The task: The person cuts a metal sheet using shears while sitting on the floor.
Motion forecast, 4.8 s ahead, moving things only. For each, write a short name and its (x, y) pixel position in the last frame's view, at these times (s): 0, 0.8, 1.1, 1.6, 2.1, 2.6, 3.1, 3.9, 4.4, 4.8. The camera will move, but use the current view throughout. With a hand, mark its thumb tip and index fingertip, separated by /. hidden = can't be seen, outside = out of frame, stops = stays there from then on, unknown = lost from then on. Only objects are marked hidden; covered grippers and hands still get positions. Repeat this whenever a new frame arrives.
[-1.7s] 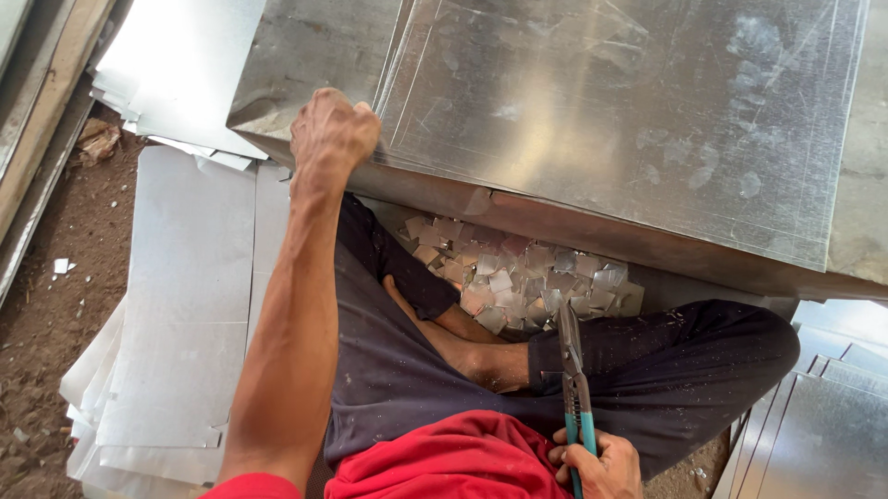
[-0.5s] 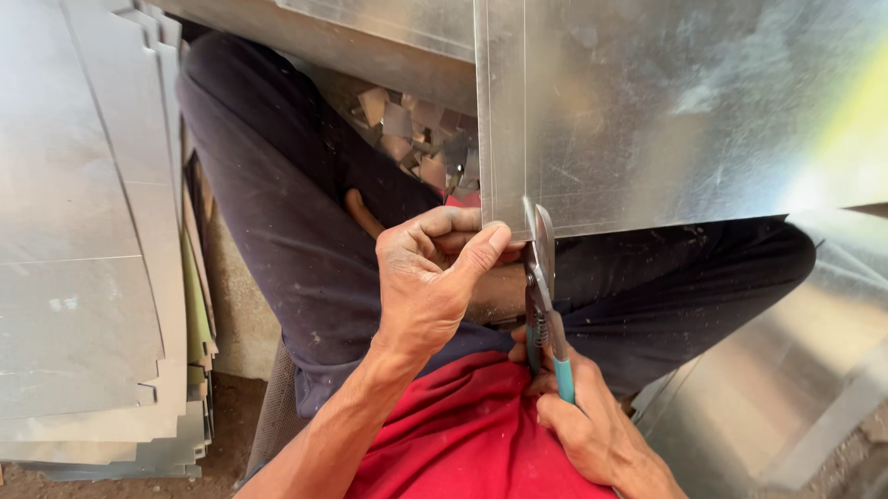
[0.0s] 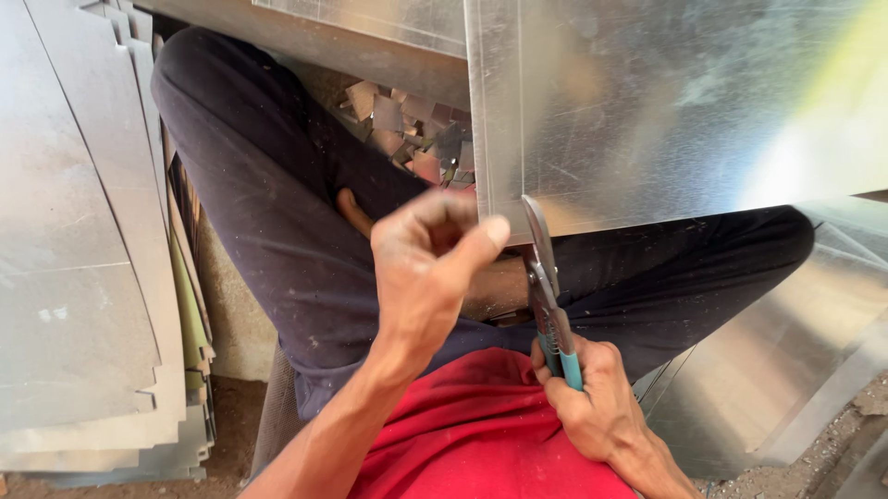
teal-handled metal shears: (547, 297) (622, 325) (635, 318) (640, 300) (607, 322) (542, 311) (544, 297) (644, 351) (656, 319) (640, 320)
scribed galvanized metal sheet: (680, 108) (487, 90) (508, 104) (486, 77) (473, 89) (680, 118) (666, 126) (524, 87) (539, 94) (572, 73)
left hand: (502, 198)/(497, 210) (640, 247)/(636, 228) (650, 248)/(647, 232) (661, 193)/(645, 188) (382, 209)/(422, 172) (491, 240)/(491, 224) (494, 245)/(491, 237) (668, 253)/(665, 243) (683, 259)/(678, 240) (698, 247)/(685, 227)
right hand: (557, 379)/(547, 374) (593, 409)/(575, 353) (605, 406)/(595, 351) (653, 365)/(651, 352) (607, 381)/(602, 381) (550, 418)/(518, 365) (551, 390)/(532, 365) (612, 425)/(590, 374) (622, 394)/(607, 364) (653, 384)/(645, 382)

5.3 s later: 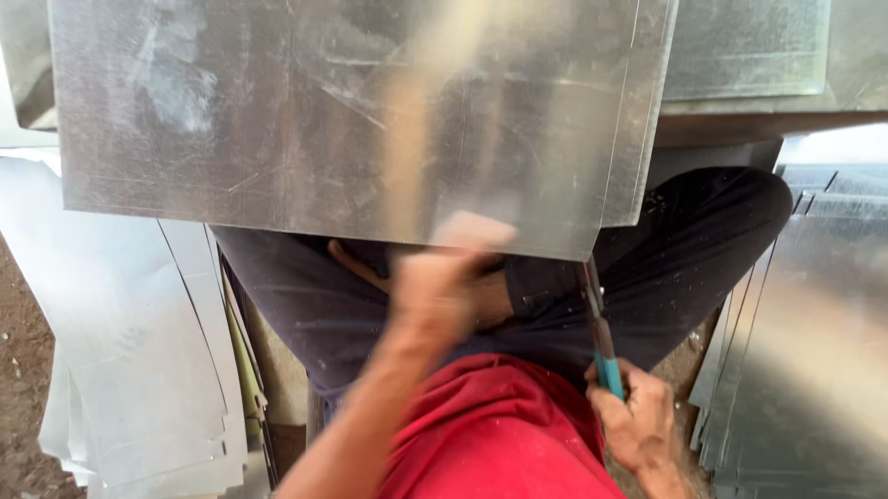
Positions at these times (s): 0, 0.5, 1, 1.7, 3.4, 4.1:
teal-handled metal shears: (598, 322) (551, 319) (499, 302) (510, 308) (580, 315) (497, 311)
scribed galvanized metal sheet: (354, 111) (567, 88) (561, 113) (542, 121) (403, 127) (573, 127)
left hand: (461, 272)/(494, 245) (423, 232)/(440, 232) (415, 254)/(422, 243) (372, 156)/(388, 211) (405, 262)/(412, 220) (428, 251)/(431, 244)
right hand: (599, 392)/(595, 386) (556, 401)/(542, 388) (518, 401)/(490, 350) (532, 375)/(531, 372) (594, 378)/(591, 375) (507, 402)/(489, 356)

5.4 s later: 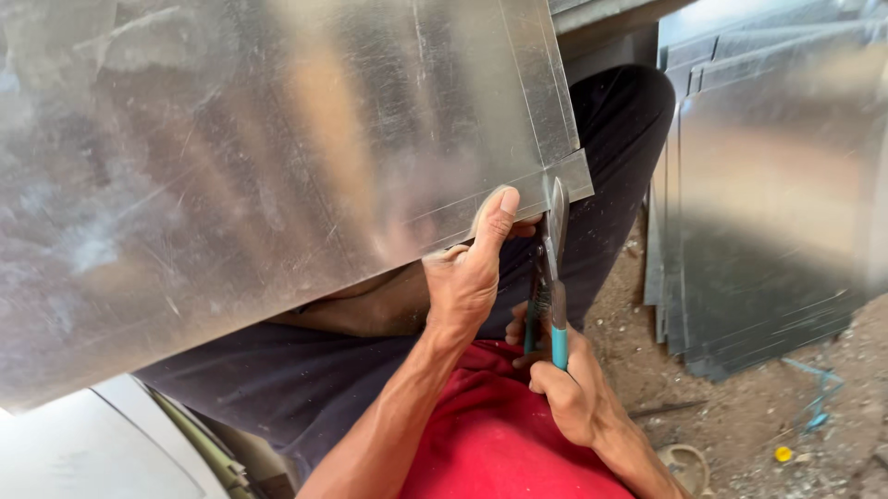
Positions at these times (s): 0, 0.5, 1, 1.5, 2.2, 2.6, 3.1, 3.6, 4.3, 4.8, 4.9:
teal-handled metal shears: (549, 273) (556, 266) (540, 277) (524, 275) (492, 275) (494, 259) (489, 259) (405, 343) (396, 304) (436, 307) (484, 291)
scribed galvanized metal sheet: (271, 152) (279, 157) (224, 156) (171, 92) (880, 211) (726, 188) stops
scribed galvanized metal sheet: outside outside outside outside outside outside outside (346, 24) (389, 59) (322, 97) (207, 168)
left hand: (510, 206)/(510, 188) (516, 210)/(512, 193) (459, 206)/(438, 186) (388, 253)/(376, 225) (858, 395)/(766, 354) (286, 132)/(266, 93) outside (236, 315)/(236, 295) (250, 318)/(259, 294) (189, 265)/(244, 296) (263, 258)/(299, 262)
right hand: (543, 371)/(519, 321) (551, 361)/(536, 336) (587, 339)/(583, 324) (536, 350)/(528, 348) (498, 350)/(494, 343) (510, 339)/(497, 334) (506, 324)/(490, 318) (462, 417)/(434, 413) (438, 383)/(428, 373) (489, 370)/(466, 350) (517, 366)/(492, 338)

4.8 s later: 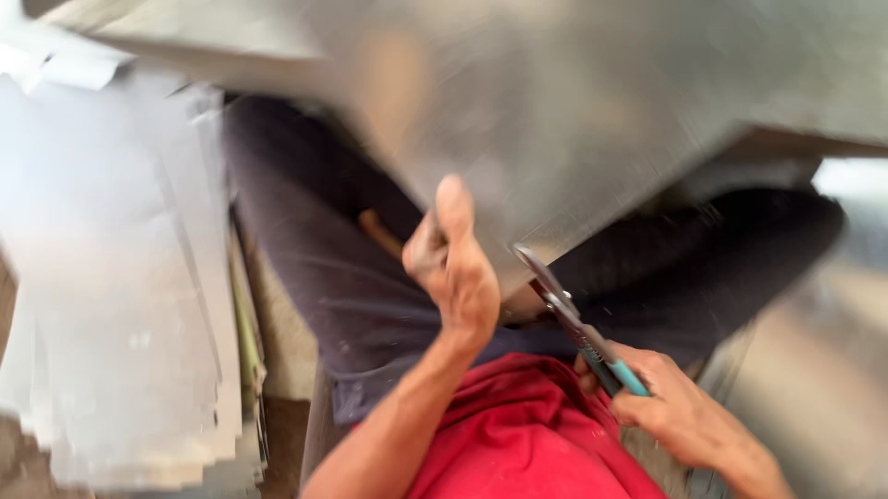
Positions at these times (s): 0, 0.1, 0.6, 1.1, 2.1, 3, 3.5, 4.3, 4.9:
teal-handled metal shears: (573, 322) (618, 330) (671, 327) (662, 323) (581, 327) (553, 299) (682, 337) (682, 311) (706, 347)
scribed galvanized metal sheet: (583, 97) (474, 93) (588, 104) (590, 101) (696, 137) (650, 145) (516, 95) (580, 113) (487, 96)
left hand: (459, 182)/(473, 230) (513, 208)/(532, 227) (680, 254)/(680, 244) (686, 242)/(679, 234) (494, 240)/(497, 232) (512, 171)/(497, 211) (625, 230)/(619, 241) (693, 243)/(691, 228) (722, 256)/(714, 244)
right hand: (607, 401)/(581, 373) (629, 411)/(600, 373) (641, 410)/(623, 357) (657, 385)/(651, 380) (591, 421)/(571, 389) (564, 385)/(550, 377) (647, 427)/(622, 375) (653, 386)/(636, 375) (669, 398)/(658, 389)

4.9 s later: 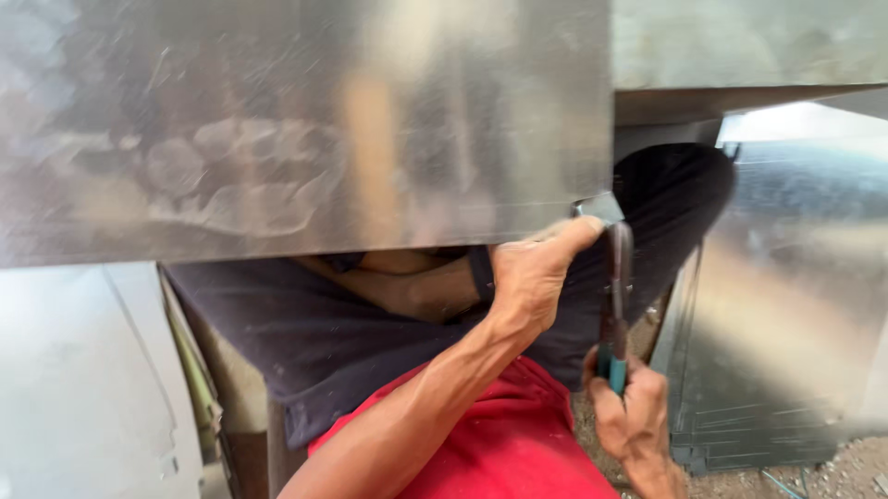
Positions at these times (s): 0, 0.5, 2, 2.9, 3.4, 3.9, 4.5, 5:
teal-handled metal shears: (615, 305) (548, 301) (517, 323) (578, 281) (563, 295) (542, 302) (412, 304) (435, 302)
scribed galvanized metal sheet: (305, 125) (304, 140) (364, 140) (365, 131) (301, 141) (346, 146) (455, 127) (461, 136)
left hand: (583, 217)/(579, 207) (53, 288)/(64, 261) (375, 218)/(397, 260) (545, 219)/(547, 204) (519, 204)/(514, 196) (158, 248)/(165, 237) (357, 256)/(360, 242) (333, 181)/(349, 219)
right hand: (592, 364)/(584, 357) (561, 370)/(546, 365) (562, 397)/(537, 355) (561, 367)/(547, 352) (588, 356)/(580, 346) (557, 379)/(543, 374) (466, 396)/(441, 351) (478, 374)/(476, 376)

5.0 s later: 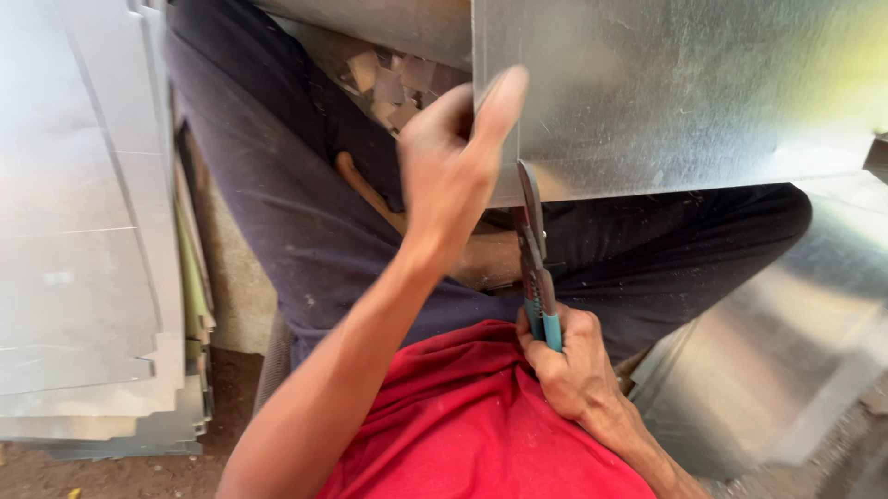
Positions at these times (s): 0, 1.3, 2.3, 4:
teal-handled metal shears: (536, 261) (694, 284) (625, 322) (604, 354)
scribed galvanized metal sheet: (680, 94) (512, 40) outside (852, 436)
left hand: (506, 94)/(493, 143) (692, 220)/(688, 210) (400, 122)/(414, 96) (590, 364)/(652, 370)
right hand: (534, 344)/(529, 345) (626, 351)/(610, 344) (696, 239)/(674, 209) unknown

